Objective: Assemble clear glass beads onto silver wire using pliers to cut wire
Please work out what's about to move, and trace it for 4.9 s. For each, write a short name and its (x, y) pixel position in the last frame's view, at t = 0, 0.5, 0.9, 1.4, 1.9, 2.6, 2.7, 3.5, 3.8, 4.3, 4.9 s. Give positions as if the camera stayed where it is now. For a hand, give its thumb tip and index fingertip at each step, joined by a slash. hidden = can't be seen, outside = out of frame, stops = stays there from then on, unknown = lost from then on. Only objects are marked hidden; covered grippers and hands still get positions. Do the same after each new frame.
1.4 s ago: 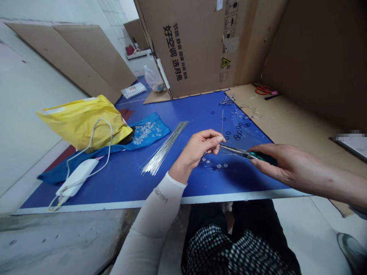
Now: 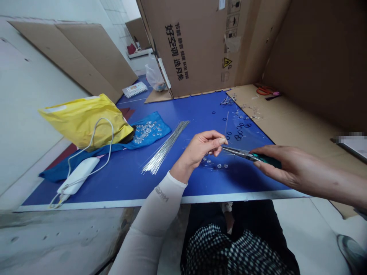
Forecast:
green-handled pliers: (257, 157) (257, 157) (257, 159) (259, 159) (260, 159) (274, 136) (278, 137) stops
silver wire strung with clear beads: (215, 158) (215, 158) (216, 158) (216, 160) (216, 160) (211, 152) (211, 151) (212, 151) (216, 153) (218, 154) (218, 155)
left hand: (227, 139)/(226, 143) (227, 139)/(226, 143) (227, 140)/(226, 143) (230, 143)/(227, 145) (229, 140)/(227, 144) (217, 130)/(217, 134) (215, 128)/(215, 132) (217, 132)/(215, 136) (221, 137)/(217, 140) (224, 140)/(221, 142) (224, 140)/(222, 144)
right hand: (253, 163)/(246, 158) (253, 164)/(247, 160) (253, 162)/(248, 164) (254, 163)/(247, 163) (257, 163)/(247, 158) (266, 138)/(267, 133) (256, 144)/(254, 138) (226, 142)/(225, 135) (227, 144)/(229, 139) (227, 145)/(228, 139) (230, 140)/(229, 134)

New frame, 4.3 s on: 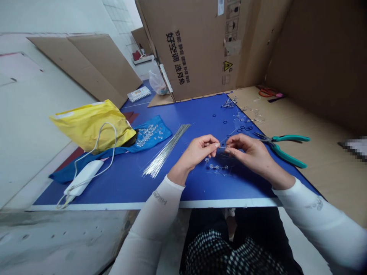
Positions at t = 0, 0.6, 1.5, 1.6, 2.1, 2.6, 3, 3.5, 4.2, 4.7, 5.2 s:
silver wire strung with clear beads: (216, 158) (216, 160) (221, 161) (221, 162) (221, 163) (225, 160) (223, 161) (219, 162) stops
right hand: (225, 149)/(226, 143) (229, 145)/(228, 138) (229, 147)/(229, 139) (229, 147)/(229, 139) (228, 146)/(229, 139) (232, 142)/(233, 139) (231, 143)/(232, 137) (232, 144)/(228, 141) (237, 140)/(232, 140) (235, 144)/(230, 142) (234, 143)/(231, 143)

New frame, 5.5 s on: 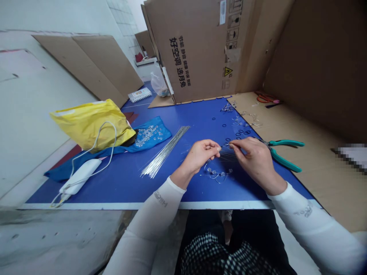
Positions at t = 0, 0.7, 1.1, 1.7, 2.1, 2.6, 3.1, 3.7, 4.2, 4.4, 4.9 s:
silver wire strung with clear beads: (217, 165) (223, 168) (225, 168) (225, 166) (225, 163) (221, 157) (221, 162) (223, 165) (222, 164) (222, 166) (220, 167)
left hand: (222, 148)/(220, 149) (230, 153)/(225, 154) (228, 152)/(223, 152) (228, 150)/(222, 151) (223, 147)/(219, 148) (216, 142)/(212, 143) (224, 147)/(220, 147) (228, 152)/(225, 147) (225, 151)/(224, 148) (226, 151)/(225, 150) (228, 148)/(223, 148)

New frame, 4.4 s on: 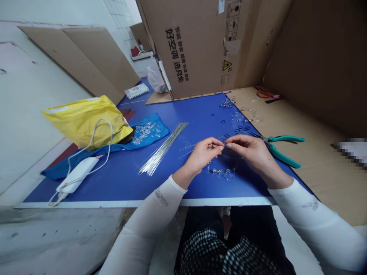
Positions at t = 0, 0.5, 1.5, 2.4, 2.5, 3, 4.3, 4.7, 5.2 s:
green-handled pliers: (272, 143) (272, 143) (272, 143) (272, 143) (272, 143) (272, 143) (251, 157) (243, 159) (243, 160)
left hand: (224, 148)/(224, 147) (226, 145)/(221, 144) (227, 144)/(222, 143) (224, 142)/(221, 143) (223, 141)/(220, 143) (223, 141)/(219, 142) (216, 136)/(214, 138) stops
right hand: (226, 145)/(226, 143) (224, 147)/(225, 146) (224, 146)/(225, 148) (222, 147)/(224, 150) (220, 149)/(222, 151) (224, 146)/(224, 151) (248, 163)/(242, 156) (242, 166)/(234, 156) (242, 166)/(235, 157)

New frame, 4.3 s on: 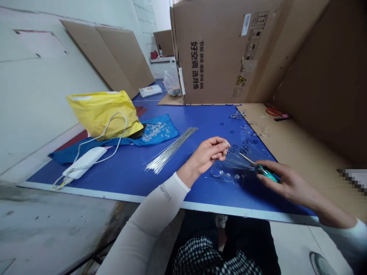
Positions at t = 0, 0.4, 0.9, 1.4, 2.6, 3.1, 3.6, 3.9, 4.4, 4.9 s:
green-handled pliers: (261, 169) (253, 170) (253, 171) (252, 170) (260, 169) (264, 162) (268, 173) (269, 169) (267, 168) (266, 168)
silver wire strung with clear beads: (227, 166) (227, 167) (227, 167) (226, 167) (222, 177) (223, 169) (226, 161) (230, 160) stops
left hand: (231, 144)/(228, 146) (231, 145)/(228, 148) (231, 145)/(229, 148) (232, 145)/(230, 148) (235, 163)/(228, 163) (238, 156)/(231, 157) (236, 148)/(229, 149) (237, 150)/(231, 151) stops
right hand: (256, 174)/(251, 167) (250, 176)/(243, 166) (251, 177)/(244, 167) (251, 177)/(244, 165) (277, 173)/(251, 169) (278, 168)/(260, 158) (260, 181)/(258, 169) (262, 177)/(260, 166) (262, 174)/(267, 175) (262, 175)/(262, 172)

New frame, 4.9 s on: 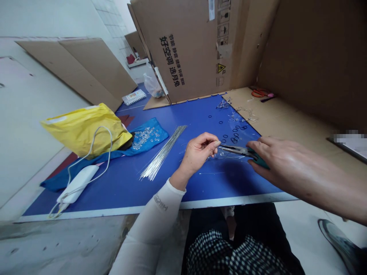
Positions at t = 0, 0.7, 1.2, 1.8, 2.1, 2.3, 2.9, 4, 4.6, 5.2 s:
green-handled pliers: (252, 154) (253, 153) (253, 154) (252, 152) (256, 150) (264, 142) (276, 141) stops
silver wire strung with clear beads: (218, 154) (218, 155) (218, 156) (218, 156) (216, 156) (213, 157) (214, 157) (223, 144) (217, 149) (215, 154)
left hand: (223, 143)/(218, 145) (224, 145)/(219, 147) (224, 145)/(219, 147) (223, 144)/(218, 146) (219, 140)/(215, 143) (217, 138)/(212, 143) (219, 139)/(214, 143) (216, 138)/(217, 139) (211, 133)/(213, 138) (216, 135)/(219, 148)
right hand: (251, 161)/(251, 158) (253, 159)/(251, 158) (255, 157)/(252, 157) (252, 157)/(250, 156) (253, 156)/(248, 148) (258, 148)/(256, 141) (243, 143)/(239, 142) (233, 130)/(237, 134) (229, 134)/(227, 132) (224, 139)/(222, 136)

